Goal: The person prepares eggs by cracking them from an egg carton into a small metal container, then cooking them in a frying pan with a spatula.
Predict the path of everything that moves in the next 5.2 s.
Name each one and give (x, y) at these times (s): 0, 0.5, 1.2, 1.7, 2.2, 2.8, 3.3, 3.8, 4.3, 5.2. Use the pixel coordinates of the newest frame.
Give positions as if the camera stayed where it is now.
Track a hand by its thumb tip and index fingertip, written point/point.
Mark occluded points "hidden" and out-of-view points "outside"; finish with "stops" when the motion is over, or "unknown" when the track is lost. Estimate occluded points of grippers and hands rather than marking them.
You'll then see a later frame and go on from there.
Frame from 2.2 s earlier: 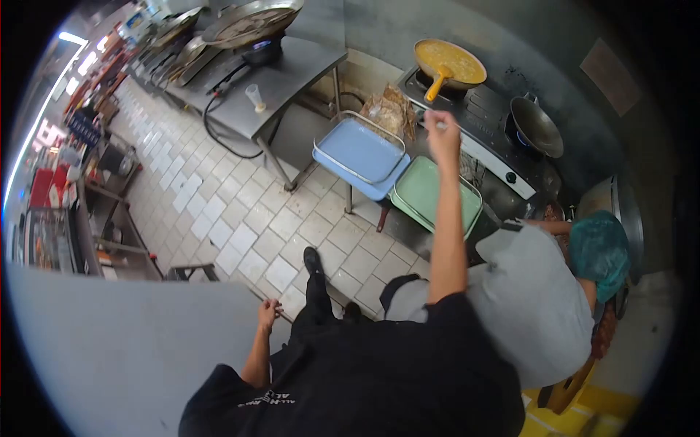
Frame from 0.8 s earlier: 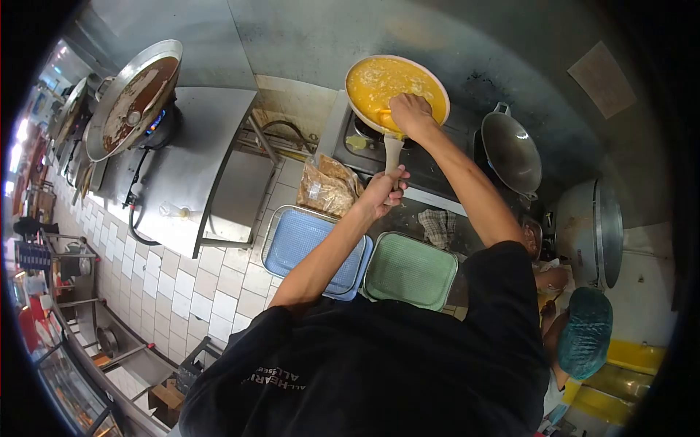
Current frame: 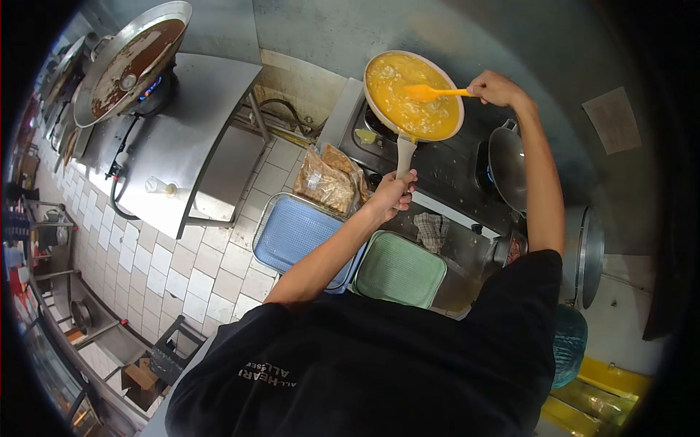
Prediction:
orange spatula: (435, 93) (431, 130) (425, 80) (441, 109) (443, 126) (440, 89) (421, 76) (429, 113) (403, 100) (444, 70)
left hand: (415, 171)/(413, 180) (414, 170)/(413, 179) (415, 171)/(412, 180) (415, 171)/(412, 180) (413, 171)/(413, 178) (411, 169)/(414, 178) (410, 168)/(414, 178) (405, 167)/(413, 179) (407, 174)/(411, 179) (388, 197)/(404, 213)
right hand: (472, 87)/(477, 94) (456, 127)/(463, 129) (449, 84)/(454, 85) (477, 101)/(483, 107) (460, 122)/(465, 120) (451, 89)/(453, 86) (438, 74)/(443, 69) (445, 107)/(455, 114) (402, 101)/(413, 99) (471, 90)/(477, 87)

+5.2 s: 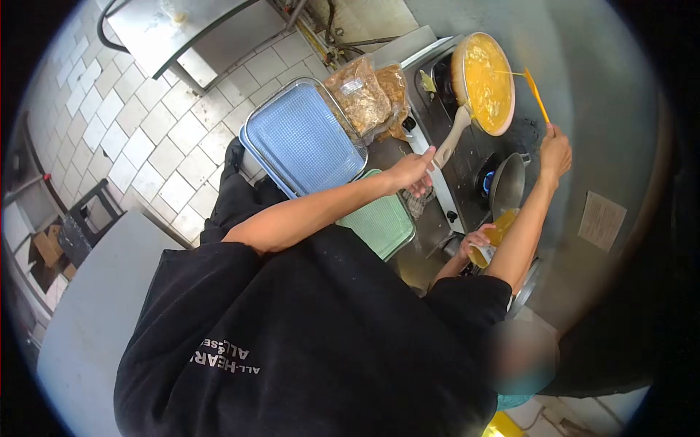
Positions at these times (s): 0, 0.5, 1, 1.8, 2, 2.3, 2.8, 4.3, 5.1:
orange spatula: (536, 94) (531, 118) (478, 123) (472, 131) stops
left hand: (435, 151)/(432, 172) (391, 197)/(381, 201) (341, 188)/(340, 191) (313, 185)/(311, 193) (316, 227)/(310, 234) (302, 301)/(290, 295) (313, 362)/(307, 354) (428, 348)/(424, 346) (451, 322)/(446, 317)
right hand: (550, 126)/(551, 127) (535, 151)/(539, 149) (474, 154)/(475, 156) (472, 148)/(477, 157) (466, 224)/(460, 217) (339, 309)/(332, 305) (308, 353)/(305, 348) (458, 339)/(461, 337) (464, 339)/(464, 335)

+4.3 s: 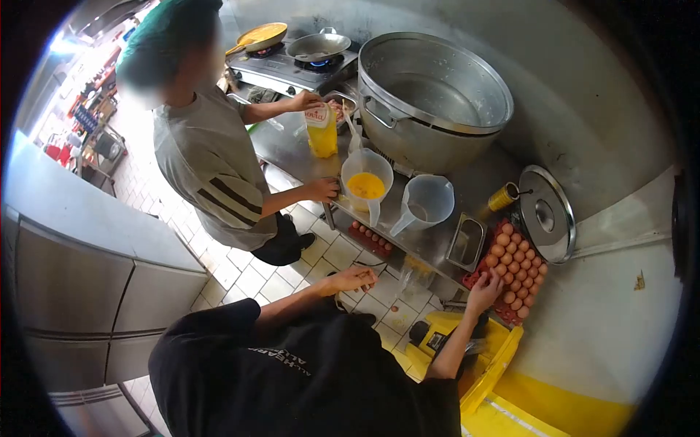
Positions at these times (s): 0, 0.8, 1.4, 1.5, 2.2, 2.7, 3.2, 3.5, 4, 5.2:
small rectangular metal container: (467, 243) (466, 243) (454, 284) (455, 303) (474, 345) (479, 347) (457, 347) (462, 335) (468, 329) (464, 334)
brown egg: (491, 280) (499, 275) (473, 341) (472, 340) (480, 361) (498, 359) hidden hidden hidden hidden
left hand: (376, 279)/(376, 283) (455, 250)/(445, 251) (435, 283)/(435, 281) (437, 299)/(436, 297) (458, 336)/(452, 338) (466, 340)/(462, 339) (451, 344)/(456, 339) (461, 332)/(462, 330) (461, 325)/(462, 324) (456, 331)/(457, 328)
right hand: (486, 274)/(493, 270) (507, 273)/(506, 269) (481, 342)/(480, 336) (479, 339)/(477, 335) (487, 364)/(487, 363) (497, 355)/(505, 355) (473, 336)/(477, 331) (470, 329)/(480, 322) (473, 323)/(481, 318) (484, 322)/(491, 317)

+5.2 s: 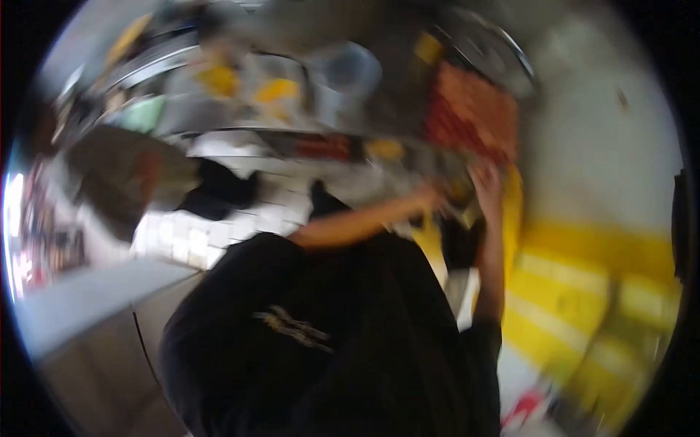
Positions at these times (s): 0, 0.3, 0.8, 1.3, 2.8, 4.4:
small rectangular metal container: (457, 192) (464, 187) (453, 184) (455, 181) (468, 197) (452, 177)
brown egg: (488, 138) (488, 138) (496, 153) (505, 169) (485, 179) (495, 188)
left hand: (447, 193)/(447, 191) (448, 188)/(446, 188) (440, 188)/(439, 187) (440, 186)/(440, 180) (459, 196)/(458, 196) (433, 188)/(435, 181)
right hand: (473, 172)/(478, 164) (497, 197)/(499, 197) (477, 128)/(491, 113) (511, 158)/(506, 155) (478, 179)/(491, 172) (508, 187)/(504, 185)

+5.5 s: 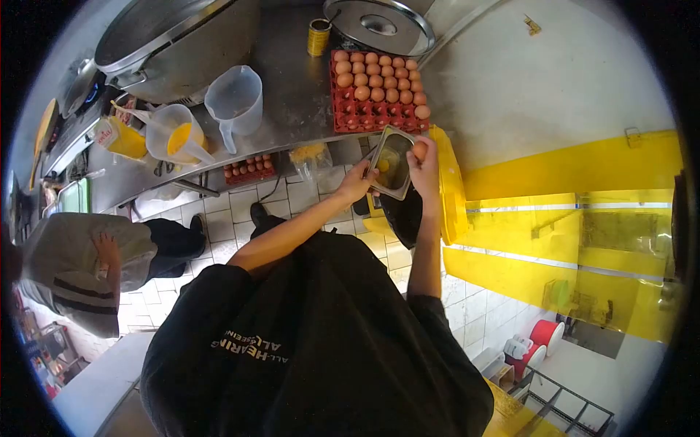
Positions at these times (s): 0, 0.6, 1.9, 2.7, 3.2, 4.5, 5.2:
small rectangular metal container: (393, 163) (388, 170) (355, 155) (383, 160) (384, 167) (380, 162) (360, 157)
brown egg: (420, 151) (396, 147) hidden hidden hidden hidden hidden
brown egg: (422, 111) (422, 111) (424, 109) (430, 167) (396, 151) (405, 144) hidden
left hand: (378, 169)/(378, 171) (377, 173)/(376, 172) (340, 167)/(339, 170) (366, 166)/(365, 170) (375, 170)/(374, 170) (365, 169)/(365, 167) (342, 168)/(342, 165)
right hand: (414, 148)/(425, 140) (391, 151)/(400, 141) (416, 108)/(428, 104) (425, 157)/(425, 159) (388, 156)/(396, 145) (400, 147)/(407, 136) (416, 100)/(416, 91)

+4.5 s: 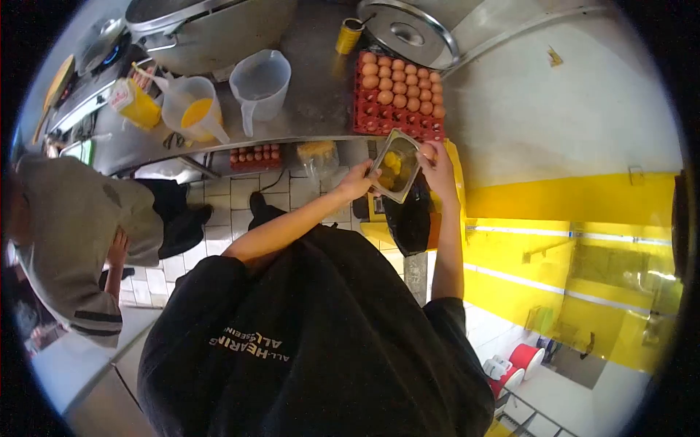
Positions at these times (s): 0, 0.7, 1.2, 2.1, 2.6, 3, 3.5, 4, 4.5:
small rectangular metal container: (395, 166) (376, 159) (378, 153) (400, 171) (406, 168) (397, 164) (372, 156) (378, 149) (399, 164)
brown egg: (439, 111) (439, 112) (441, 152) (416, 153) (434, 135) (434, 162) hidden hidden hidden
brown egg: (427, 107) (427, 107) (427, 107) (427, 107) (427, 107) (427, 107) (426, 107) (430, 158) (441, 173)
left hand: (380, 171)/(379, 169) (358, 167)/(356, 164) (359, 161)/(357, 164) (390, 173)/(389, 172) (391, 171)/(389, 174) (382, 168)/(378, 172) (355, 165)/(356, 164) (361, 157)/(361, 161) (385, 168)/(383, 172)
right hand: (418, 154)/(426, 145) (435, 112)/(436, 104) (456, 148)/(448, 146) (407, 157)/(418, 145) (425, 140)/(441, 132) (428, 159)/(447, 149) (424, 116)/(424, 103) (441, 151)/(435, 150) (436, 163)/(438, 165)

